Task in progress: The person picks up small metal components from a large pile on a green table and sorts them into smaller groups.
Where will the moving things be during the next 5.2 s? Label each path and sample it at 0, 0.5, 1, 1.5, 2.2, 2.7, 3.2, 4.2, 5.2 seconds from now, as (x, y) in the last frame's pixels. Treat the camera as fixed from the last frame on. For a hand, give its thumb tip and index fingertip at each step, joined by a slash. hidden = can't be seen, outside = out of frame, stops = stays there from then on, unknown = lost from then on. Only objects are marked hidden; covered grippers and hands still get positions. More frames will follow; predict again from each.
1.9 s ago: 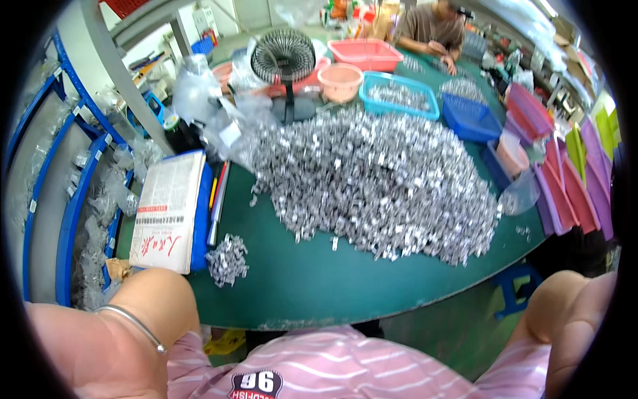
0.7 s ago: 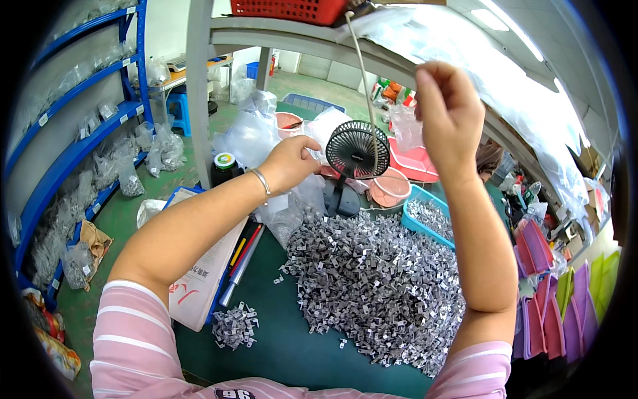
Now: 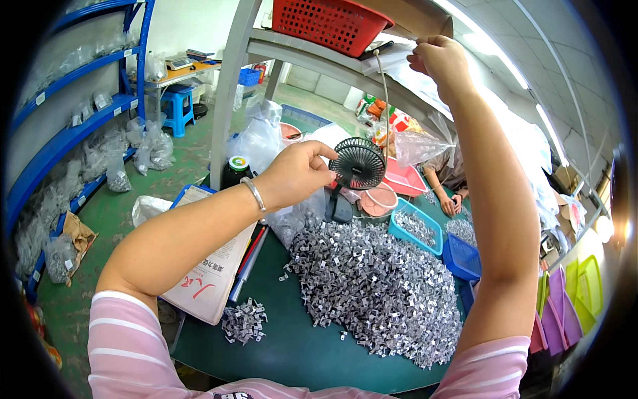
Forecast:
beige power cable: (386, 108) (392, 114) (397, 132) (382, 141) (309, 104) hidden hidden (378, 177) hidden
left hand: (335, 177)/(337, 162) (327, 203)/(336, 182) (328, 207)/(333, 189) (379, 192)/(376, 188) (342, 129)/(341, 127) (335, 150)/(332, 150) (374, 328)/(402, 320) (351, 344)/(370, 324) (320, 383)/(331, 371)
right hand: (419, 47)/(412, 45) (388, 38)/(390, 43) (416, 203)/(413, 203) (383, 203)/(381, 198) (386, 173)/(387, 166) (410, 236)/(408, 228) (381, 362)/(383, 356) (364, 353)/(367, 345) outside

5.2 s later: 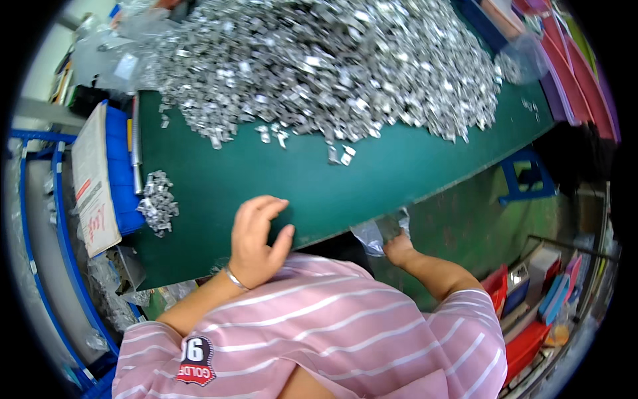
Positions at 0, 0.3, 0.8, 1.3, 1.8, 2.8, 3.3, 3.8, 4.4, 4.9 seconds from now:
clear plastic bag: (377, 233) (375, 230) (381, 232) (383, 225) (383, 225) (395, 237) (402, 222) (409, 216) (387, 229) (387, 243)
left hand: (285, 227)/(283, 203) (282, 228)/(282, 207) (289, 230)/(289, 207) (294, 228)/(292, 202) (293, 235)/(289, 213) (288, 230)/(292, 227) (279, 229)/(282, 223) (277, 232)/(279, 226) (282, 235)/(283, 224) (342, 126)/(349, 73)
right hand: (390, 249)/(391, 248) (377, 242)/(379, 237) (405, 196)/(409, 187) (492, 222)/(497, 219) (386, 164)/(392, 152) (429, 229)/(430, 232) (426, 212)/(435, 199) (347, 192)/(356, 178) (379, 200)/(380, 189) (355, 144)/(360, 101)

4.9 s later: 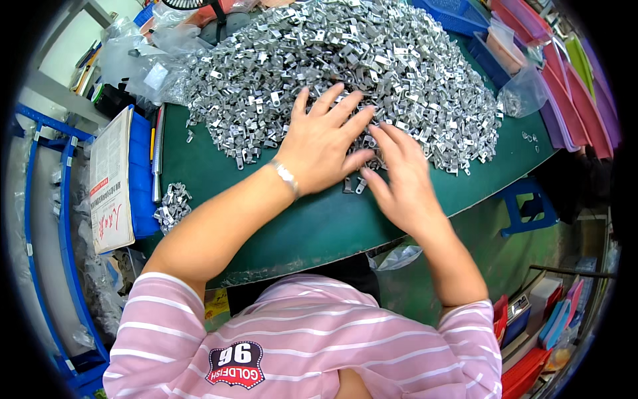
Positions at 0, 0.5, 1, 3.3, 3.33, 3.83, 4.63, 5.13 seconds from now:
small metal bracket: hidden hidden hidden (295, 240) (295, 240) (294, 242) (271, 255) (271, 255)
small metal bracket: hidden hidden hidden hidden hidden hidden (286, 220) (264, 240)
left hand: (357, 159)/(367, 111) (335, 187)/(344, 151) (280, 197)/(272, 160) (305, 248)/(304, 231) (305, 248)/(304, 231) (306, 254)/(302, 237) (282, 243)/(277, 228) (283, 244)/(286, 230)
right hand: (368, 176)/(375, 137) (344, 194)/(358, 147) (286, 211)/(273, 183) (314, 247)/(313, 233) (314, 247)/(313, 234) (314, 247)/(314, 241) (312, 224)/(313, 216) (299, 244)/(295, 237)

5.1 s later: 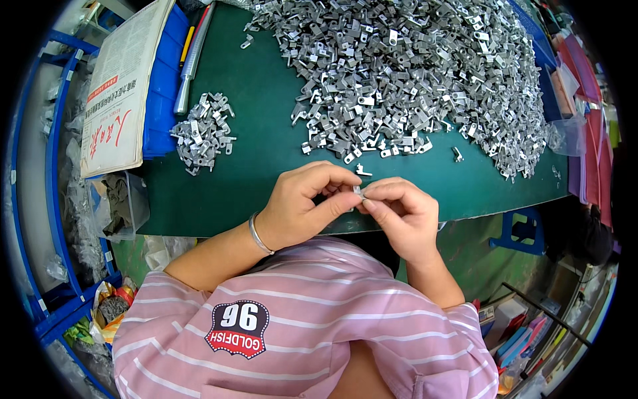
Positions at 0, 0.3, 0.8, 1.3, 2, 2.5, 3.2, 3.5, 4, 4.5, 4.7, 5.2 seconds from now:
small metal bracket: (363, 171) (363, 171) (375, 177) (338, 196) hidden hidden hidden hidden hidden hidden hidden hidden
small metal bracket: hidden hidden (384, 153) (383, 153) (386, 177) (362, 194) hidden hidden hidden hidden hidden hidden
small metal bracket: hidden hidden hidden hidden hidden (414, 162) (399, 159) (358, 176) (356, 187) (356, 189) (356, 188) (344, 182)
left hand: (350, 197)/(355, 182) (339, 192)/(347, 184) (343, 196)/(349, 181) (343, 197)/(349, 189) (344, 194)/(350, 185) (351, 203)/(355, 187) (349, 200)/(361, 188) (347, 199)/(353, 192) (342, 190)/(352, 175) (339, 194)/(339, 188) (342, 196)/(341, 191) (332, 194)/(331, 193)
right hand: (367, 201)/(367, 192) (379, 179)/(379, 171) (387, 184)/(380, 178) (381, 165)/(388, 154) (391, 179)/(396, 167) (368, 199)/(372, 190) (399, 161)/(400, 148) (393, 170)/(387, 161) (365, 190)/(361, 182) (385, 149)/(385, 140) (393, 158)/(392, 150) (399, 167)/(392, 158)

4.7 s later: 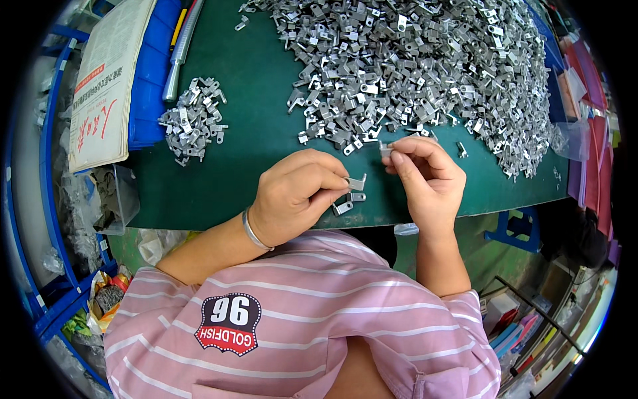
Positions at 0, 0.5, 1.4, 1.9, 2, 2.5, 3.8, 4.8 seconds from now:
small metal bracket: (357, 183) (345, 176) hidden hidden hidden hidden hidden hidden
small metal bracket: (385, 151) (385, 163) (360, 183) (320, 169) (329, 171) (321, 176) hidden hidden
small metal bracket: hidden hidden hidden (394, 171) (395, 171) (394, 168) (356, 187) hidden
left hand: (340, 189)/(340, 185) (331, 188)/(330, 188) (354, 194)/(354, 177) (312, 180)/(316, 159) (323, 181)/(326, 148) (320, 183)/(328, 158) (344, 194)/(347, 176) (327, 165)/(335, 150)
right hand: (396, 151)/(395, 143) (402, 161)/(395, 151) (375, 196)/(371, 187) (398, 176)/(404, 161) (400, 177)/(404, 166) (394, 169)/(402, 161) (368, 192)/(373, 176) (376, 163)/(381, 151)

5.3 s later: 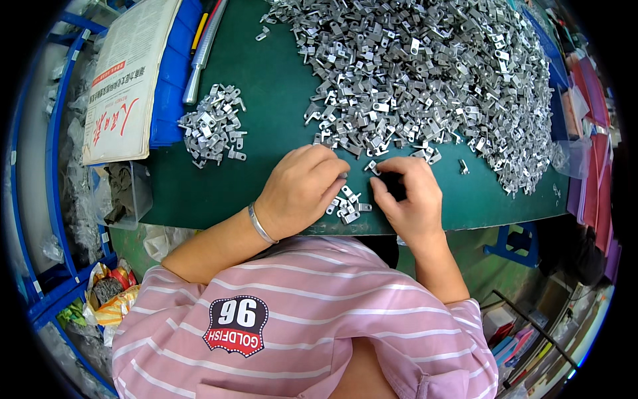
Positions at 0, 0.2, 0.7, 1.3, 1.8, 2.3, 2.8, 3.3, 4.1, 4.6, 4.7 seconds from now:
small metal bracket: (372, 168) (374, 164) (376, 184) (371, 189) (371, 189) hidden hidden hidden hidden hidden hidden
small metal bracket: (343, 176) (343, 172) (340, 175) (351, 172) (347, 191) hidden hidden hidden hidden hidden hidden
small metal bracket: hidden hidden hidden hidden (379, 179) (362, 189) stops
small metal bracket: hidden hidden hidden hidden hidden hidden (389, 170) (395, 186) hidden hidden hidden
small metal bracket: hidden hidden hidden hidden hidden hidden (357, 162) (366, 176) (339, 185) (321, 191) (321, 191)
left hand: (338, 180)/(345, 167) (338, 179)/(345, 167) (336, 175)/(346, 167) (339, 173)/(342, 163) (336, 191)/(344, 186) (341, 205)/(345, 199) (346, 167)/(351, 160) (357, 179)/(369, 162) (328, 175)/(338, 160) (329, 151)/(334, 137) (330, 151)/(332, 134)
right hand: (381, 176)/(388, 164) (381, 175)/(386, 163) (385, 186)/(392, 164) (388, 158)/(390, 150) (389, 181)/(384, 173) (387, 155)/(388, 146) (397, 168)/(396, 169) (409, 169)/(403, 174) (378, 153)/(380, 140) (381, 158)/(387, 147) (382, 162)/(390, 147)

